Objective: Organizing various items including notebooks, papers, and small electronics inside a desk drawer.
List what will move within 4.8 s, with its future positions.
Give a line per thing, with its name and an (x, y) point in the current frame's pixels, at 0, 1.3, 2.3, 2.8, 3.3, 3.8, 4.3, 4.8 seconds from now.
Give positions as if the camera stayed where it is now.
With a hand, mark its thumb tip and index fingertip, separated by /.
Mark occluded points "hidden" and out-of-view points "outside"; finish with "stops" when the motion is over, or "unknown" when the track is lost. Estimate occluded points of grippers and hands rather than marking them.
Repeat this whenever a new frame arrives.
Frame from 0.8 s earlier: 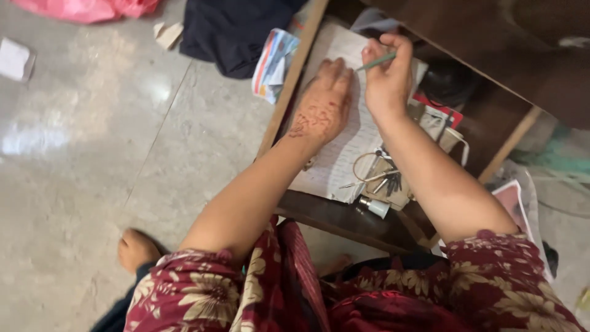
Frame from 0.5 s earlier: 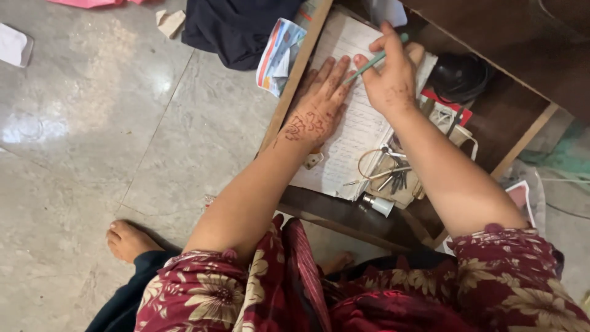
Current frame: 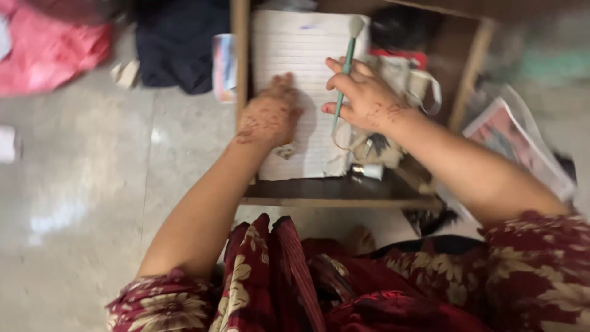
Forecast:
green makeup brush: (348, 63) hidden (416, 176) (437, 95) (394, 84) (371, 77) (329, 96) (314, 111)
wooden drawer with notebook and keys: (355, 106) (355, 106) (326, 100) (298, 28) hidden hidden hidden hidden
plastic packet with dress picture: (507, 152) (551, 144) outside stops
blue, white and orange wrapper: (224, 66) (224, 66) (224, 66) (224, 66) (224, 66) (224, 66) (249, 53) (265, 78)
white tube: hidden hidden hidden (315, 118) (315, 118) (315, 118) (315, 118) (320, 151)
left hand: (299, 113)/(298, 92) (327, 141)/(332, 109) (322, 198)/(343, 190) (273, 60)/(302, 39) unknown
right hand: (327, 109)/(333, 87) (503, 154)/(505, 151) (417, 196)/(414, 193) (405, 75)/(398, 60) (418, 33)/(397, 31) (363, 105)/(358, 82) (322, 130)/(314, 109) (318, 126)/(306, 121)

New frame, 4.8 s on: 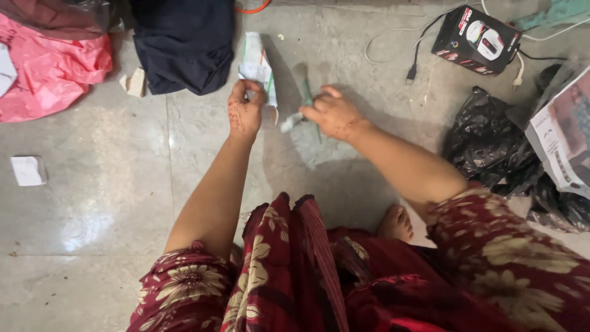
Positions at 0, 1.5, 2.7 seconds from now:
green makeup brush: (309, 98) (505, 0) (441, 78)
wooden drawer with loose papers and mouse: hidden outside (387, 20)
blue, white and orange wrapper: (257, 69) (426, 103) hidden
left hand: (261, 93)/(258, 89) outside (353, 112)/(348, 103)
right hand: (314, 113)/(302, 109) (440, 17)/(454, 22) (408, 135)/(414, 105)

